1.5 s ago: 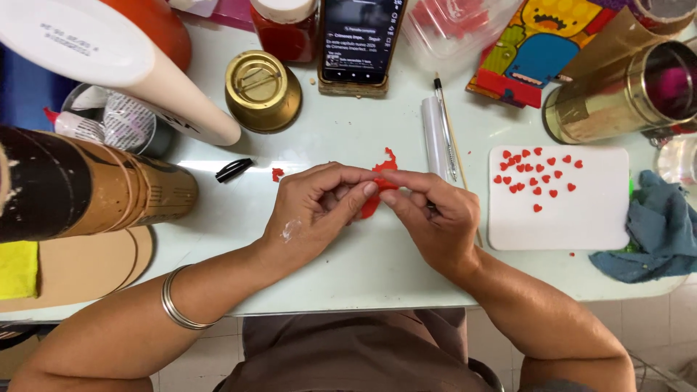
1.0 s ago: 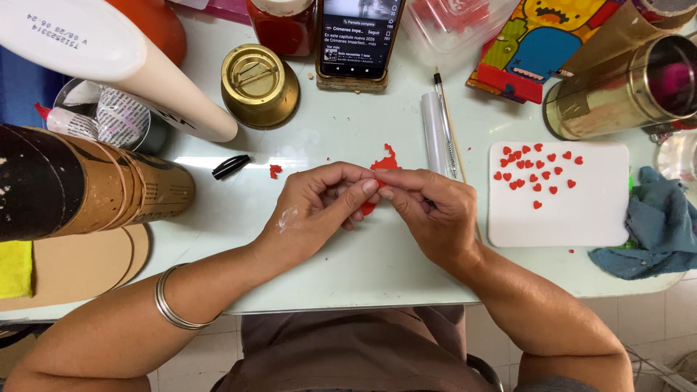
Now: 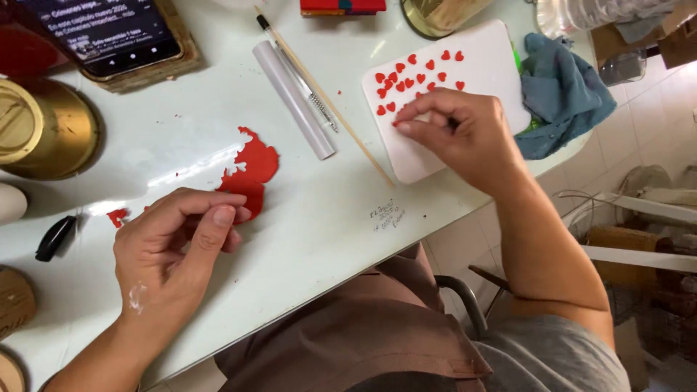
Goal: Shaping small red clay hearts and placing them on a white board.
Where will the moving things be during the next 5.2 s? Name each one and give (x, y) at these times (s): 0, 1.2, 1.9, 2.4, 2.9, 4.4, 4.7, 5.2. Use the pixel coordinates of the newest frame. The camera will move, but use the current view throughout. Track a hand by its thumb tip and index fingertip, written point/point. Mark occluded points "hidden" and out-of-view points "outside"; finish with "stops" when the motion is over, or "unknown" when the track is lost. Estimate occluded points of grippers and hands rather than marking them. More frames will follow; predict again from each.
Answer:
small metal heart cutter: hidden (274, 128) hidden hidden hidden (224, 336) hidden hidden
left hand: (226, 209)/(240, 206) (154, 177)/(156, 170) (199, 204)/(206, 196) (202, 206)/(206, 196) (199, 206)/(208, 197) (205, 348)/(211, 307) outside outside
right hand: (398, 129)/(396, 123) (269, 141)/(254, 134) (236, 178)/(210, 188) (219, 188)/(203, 197) (227, 178)/(215, 199) (289, 239)/(285, 177) (322, 224)/(314, 189) (311, 239)/(299, 211)

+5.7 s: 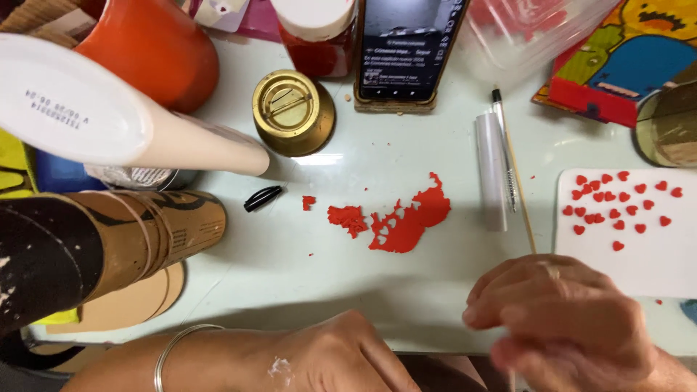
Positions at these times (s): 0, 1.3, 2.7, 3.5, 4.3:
small metal heart cutter: hidden (434, 236) hidden (480, 228) (484, 234)
left hand: outside (409, 243)/(427, 222) (408, 249)/(421, 246) (413, 228)/(420, 218) (421, 237)/(420, 217)
right hand: (506, 360)/(507, 321) (444, 246)/(440, 226) (437, 230)/(416, 232) (428, 221)/(431, 214) (419, 230)/(427, 213)

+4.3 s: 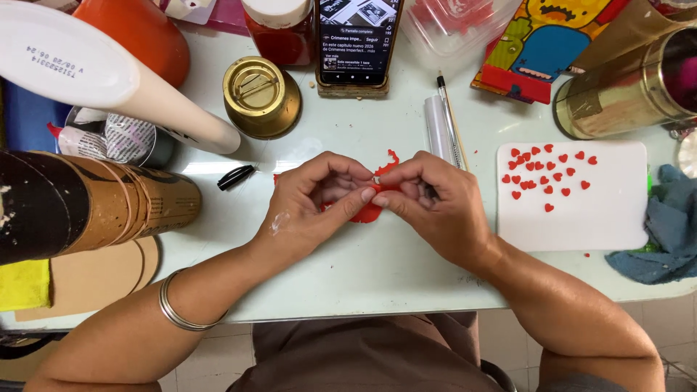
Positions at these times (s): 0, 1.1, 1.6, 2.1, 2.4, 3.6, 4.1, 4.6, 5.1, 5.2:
small red clay heart: (376, 187) (374, 196) (379, 202) (375, 198) (378, 193) (376, 185) (376, 186) (374, 183) (370, 180) (369, 180)
left hand: (376, 195)/(375, 179) (371, 201)/(371, 182) (373, 204)/(374, 190) (373, 203)/(369, 184) (371, 198)/(369, 182) (371, 191)/(377, 176) (370, 188)/(379, 183) (369, 185)/(379, 183) (369, 180)/(382, 181) (367, 179)/(379, 181)
right hand: (376, 194)/(382, 178) (369, 229)/(359, 202) (332, 269)/(322, 235) (377, 199)/(370, 191) (379, 192)/(378, 184) (380, 185)/(376, 175) (384, 181)/(377, 183) (385, 179)/(379, 175) (389, 184)/(376, 177) (387, 187)/(371, 177)

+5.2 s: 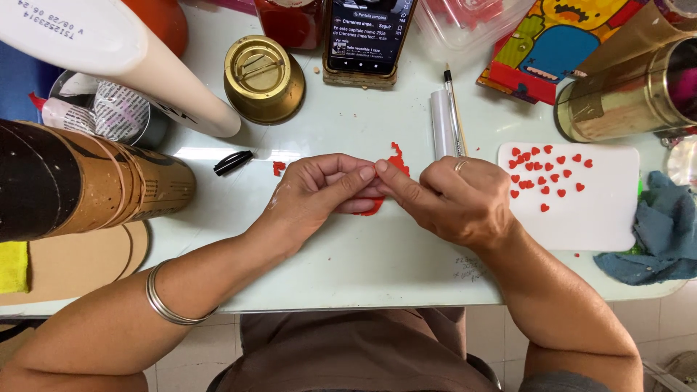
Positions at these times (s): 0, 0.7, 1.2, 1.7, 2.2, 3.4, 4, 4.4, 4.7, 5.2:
right hand: (395, 178)/(380, 167) (388, 190)/(378, 164) (389, 193)/(383, 162) (382, 193)/(381, 163) (383, 194)/(376, 167) (384, 193)/(383, 162) (388, 172)/(384, 161) stops

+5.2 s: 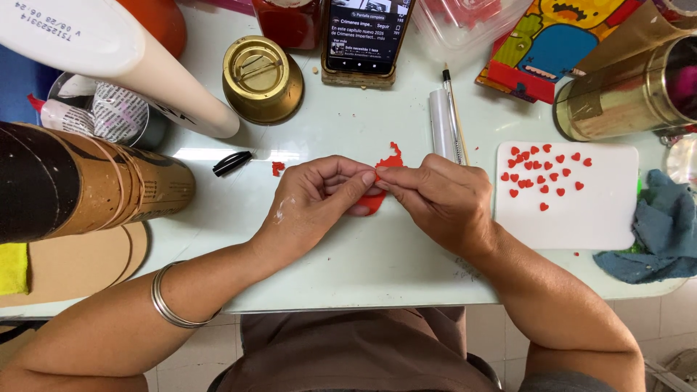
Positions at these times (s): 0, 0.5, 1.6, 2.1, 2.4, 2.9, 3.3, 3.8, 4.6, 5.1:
small red clay heart: (377, 175) (377, 174) (374, 172) (375, 172) (373, 171) (373, 171) (375, 173) (379, 176) (385, 178) (511, 149)
left hand: (377, 175)/(384, 177) (374, 174)/(384, 178) (367, 171)/(377, 174) (368, 171)/(378, 175) (369, 172)/(379, 175) (369, 172)/(379, 175) (370, 173)/(382, 176) (374, 175)/(383, 179) (371, 175)/(382, 178) (358, 174)/(368, 176)
right hand: (388, 174)/(383, 174) (389, 170)/(385, 171) (397, 186)/(372, 181) (396, 186)/(372, 183) (400, 180)/(372, 176) (397, 183)/(374, 178) (391, 179)/(386, 168) (390, 179)/(383, 175) (392, 174)/(383, 169) (490, 152)/(491, 147)

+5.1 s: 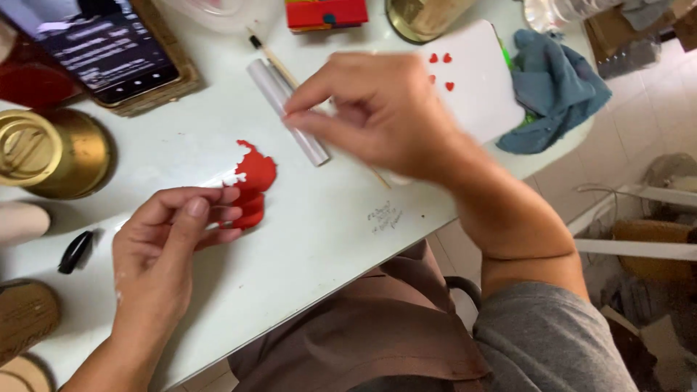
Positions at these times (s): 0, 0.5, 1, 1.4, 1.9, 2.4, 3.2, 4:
small red clay heart: (286, 118) (458, 72) (447, 67) (437, 62) stops
small metal heart cutter: hidden hidden hidden (240, 174) (231, 203) (231, 204) (232, 223) (229, 228)
left hand: (199, 204)/(219, 195) (182, 195)/(187, 181) (187, 207)/(179, 191) (213, 214)/(200, 200) (218, 245)/(206, 205) (217, 242)/(206, 206) (221, 235)/(210, 205) (219, 233)/(211, 206)
right hand: (290, 123)/(294, 116) (462, 70)/(464, 74) (422, 107)/(410, 97) (241, 184)/(238, 169) (243, 200)/(230, 197) (240, 201)/(217, 198) (256, 202)/(231, 214) (245, 211)/(233, 222)

